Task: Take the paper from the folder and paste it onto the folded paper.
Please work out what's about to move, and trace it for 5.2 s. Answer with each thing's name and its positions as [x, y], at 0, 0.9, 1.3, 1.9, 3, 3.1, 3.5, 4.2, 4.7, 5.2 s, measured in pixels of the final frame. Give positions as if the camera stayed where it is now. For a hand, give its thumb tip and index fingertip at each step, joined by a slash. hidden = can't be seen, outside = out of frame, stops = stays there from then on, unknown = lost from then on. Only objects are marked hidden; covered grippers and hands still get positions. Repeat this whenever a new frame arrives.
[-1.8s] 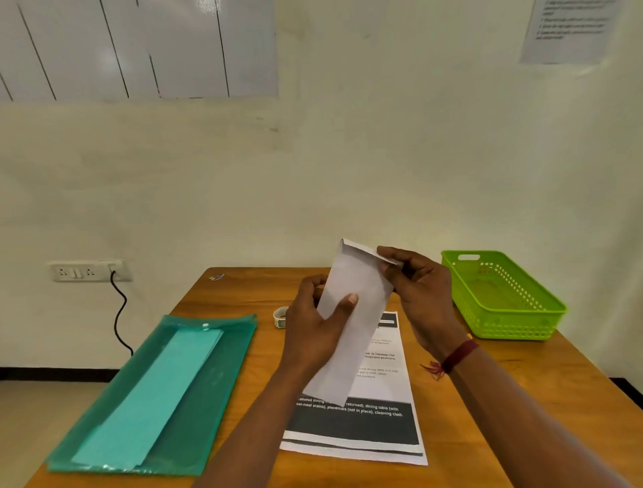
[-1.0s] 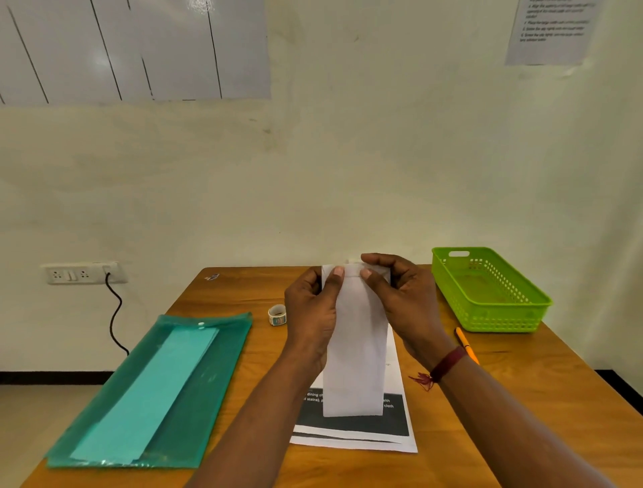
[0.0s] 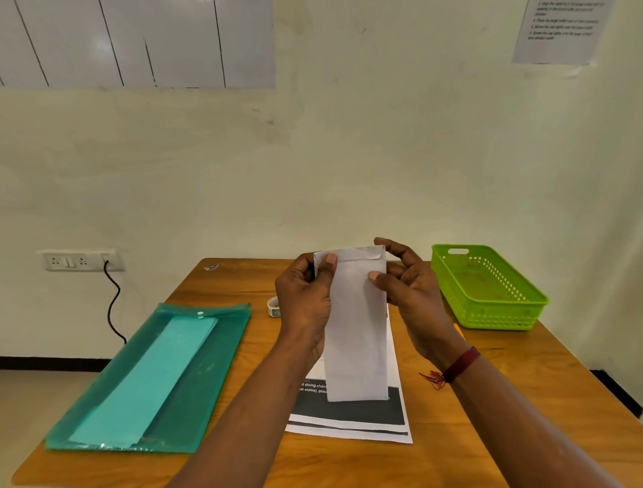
white envelope: [356, 324] [362, 319] [347, 345] [342, 359] stops
small roll of stickers: [274, 307] [274, 307] [274, 307] [274, 307] [274, 307] [274, 307] [281, 302] [344, 318] stops
left hand: [331, 252]/[337, 257] [286, 309]/[298, 302] [290, 340]/[277, 328] [310, 352]/[314, 333] [324, 359]/[323, 336] [313, 336]/[313, 324] [287, 305]/[275, 302] [346, 328]/[347, 322] [349, 334]/[351, 324] [348, 336]/[352, 330]
right hand: [372, 273]/[377, 242] [386, 336]/[371, 318] [360, 368]/[348, 343] [343, 365]/[339, 345] [361, 357]/[372, 331] [365, 354]/[373, 334] [368, 356]/[373, 357] [366, 354]/[366, 341] [358, 320]/[359, 308] [354, 327]/[353, 317]

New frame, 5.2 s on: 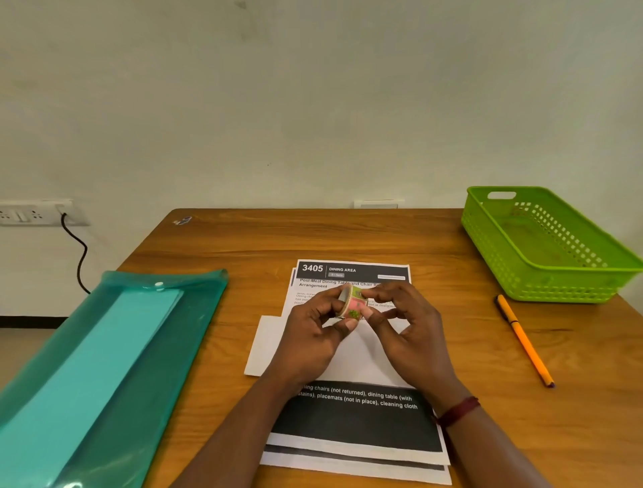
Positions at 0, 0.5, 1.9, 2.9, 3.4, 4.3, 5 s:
small green sticker: hidden hidden [361, 304] [364, 318] [364, 314] [362, 309] [362, 304]
right hand: [365, 309]/[363, 295] [364, 312]/[368, 296] [377, 305]/[374, 305] [369, 310]/[371, 302] [377, 306]/[373, 302] [371, 311]/[371, 300] [370, 312]/[369, 301]

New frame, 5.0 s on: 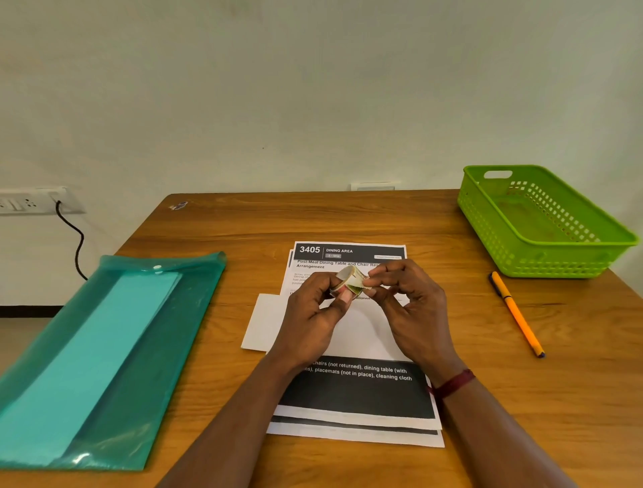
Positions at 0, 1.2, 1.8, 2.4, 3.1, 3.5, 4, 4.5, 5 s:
small roll of stickers: [349, 282] [252, 250] stops
small green sticker: [358, 282] [389, 271] [413, 296] [415, 312] stops
left hand: [349, 292]/[352, 287] [250, 259]/[246, 240] [384, 305]/[380, 284] [415, 324]/[410, 302] [410, 326]/[411, 312] [409, 325]/[412, 318] [408, 327]/[413, 312] [403, 318]/[405, 307] [238, 322]/[233, 304]
right hand: [366, 289]/[365, 278] [400, 270]/[400, 263] [421, 285]/[413, 282] [420, 301]/[412, 298] [417, 303]/[411, 296] [430, 305]/[416, 303] [434, 328]/[419, 328] [445, 321]/[437, 320] [451, 326]/[446, 329]

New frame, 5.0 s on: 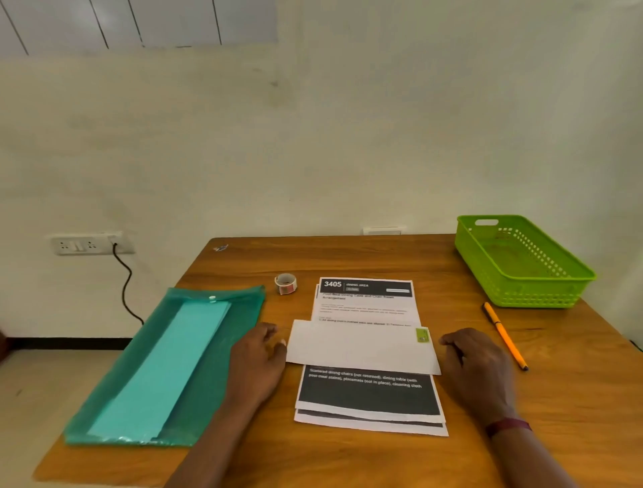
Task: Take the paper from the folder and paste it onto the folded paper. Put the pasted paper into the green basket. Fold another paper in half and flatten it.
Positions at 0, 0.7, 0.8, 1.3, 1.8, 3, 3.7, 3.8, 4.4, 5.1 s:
white envelope: [363, 346] [364, 344] [364, 341] [372, 334] [387, 324] [518, 246] [512, 258] stops
small green sticker: [423, 335] [422, 332] [422, 332] [427, 314] [384, 256] [491, 209] [490, 236] [491, 239] [491, 239] hidden
left hand: [284, 338]/[278, 324] [306, 326]/[286, 316] [307, 325]/[288, 316] [315, 337]/[311, 331] [400, 391]/[372, 370] [537, 270]/[503, 259] [533, 254]/[508, 251] [538, 248]/[515, 249] [477, 288]/[461, 264] [354, 341]/[343, 310]
right hand: [449, 342]/[446, 345] [389, 397]/[385, 377] [385, 399]/[385, 383] [392, 388]/[391, 391] [416, 362]/[414, 360] [562, 246]/[559, 259] [551, 254]/[565, 271] [552, 254]/[561, 273] [490, 296]/[485, 271] [410, 356]/[407, 324]

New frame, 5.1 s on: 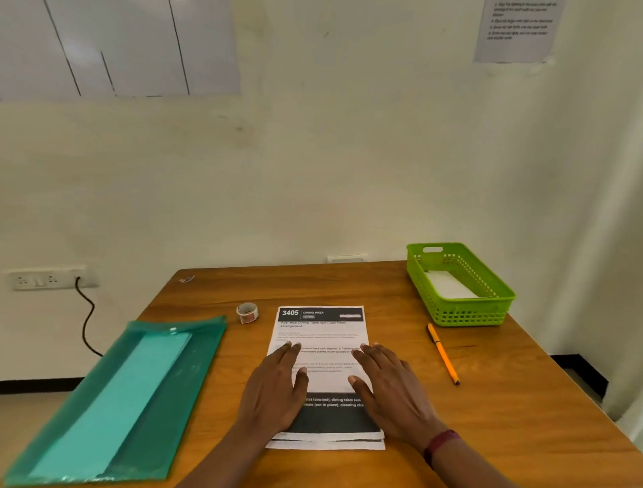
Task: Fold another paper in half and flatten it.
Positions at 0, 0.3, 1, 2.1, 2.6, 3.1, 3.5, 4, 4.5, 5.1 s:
printed sheet numbered 3405: [325, 366] [325, 366] [325, 366] [325, 366] [325, 366] [328, 370] [327, 371] [320, 373] [317, 380] [327, 374]
left hand: [303, 364]/[295, 335] [286, 360]/[280, 333] [297, 316]/[294, 303] [305, 327]/[298, 305] [307, 330]/[293, 296] [290, 322]/[293, 315] [293, 343]/[297, 333] [307, 351]/[306, 329] [310, 352]/[308, 330] [309, 350]/[298, 326]
right hand: [351, 376]/[352, 346] [338, 372]/[341, 348] [358, 316]/[362, 298] [345, 322]/[343, 307] [353, 324]/[348, 305] [359, 321]/[356, 313] [357, 341]/[354, 330] [330, 354]/[331, 329] [312, 361]/[317, 332] [338, 347]/[346, 326]

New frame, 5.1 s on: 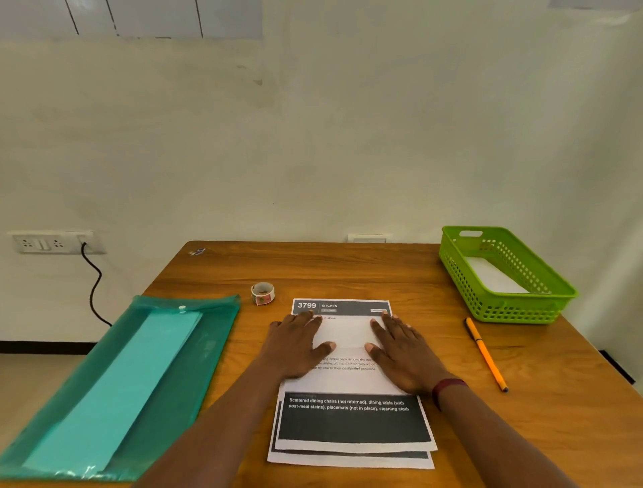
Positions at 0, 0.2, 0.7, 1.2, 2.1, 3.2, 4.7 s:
left hand: [333, 342]/[319, 313] [332, 344]/[322, 309] [331, 349]/[324, 312] [327, 335]/[322, 309] [336, 377]/[330, 339] [331, 373]/[317, 335] [320, 380]/[323, 366]
right hand: [367, 341]/[373, 316] [372, 338]/[371, 318] [369, 341]/[369, 306] [374, 334]/[379, 313] [363, 376]/[366, 338] [367, 381]/[373, 339] [373, 381]/[366, 368]

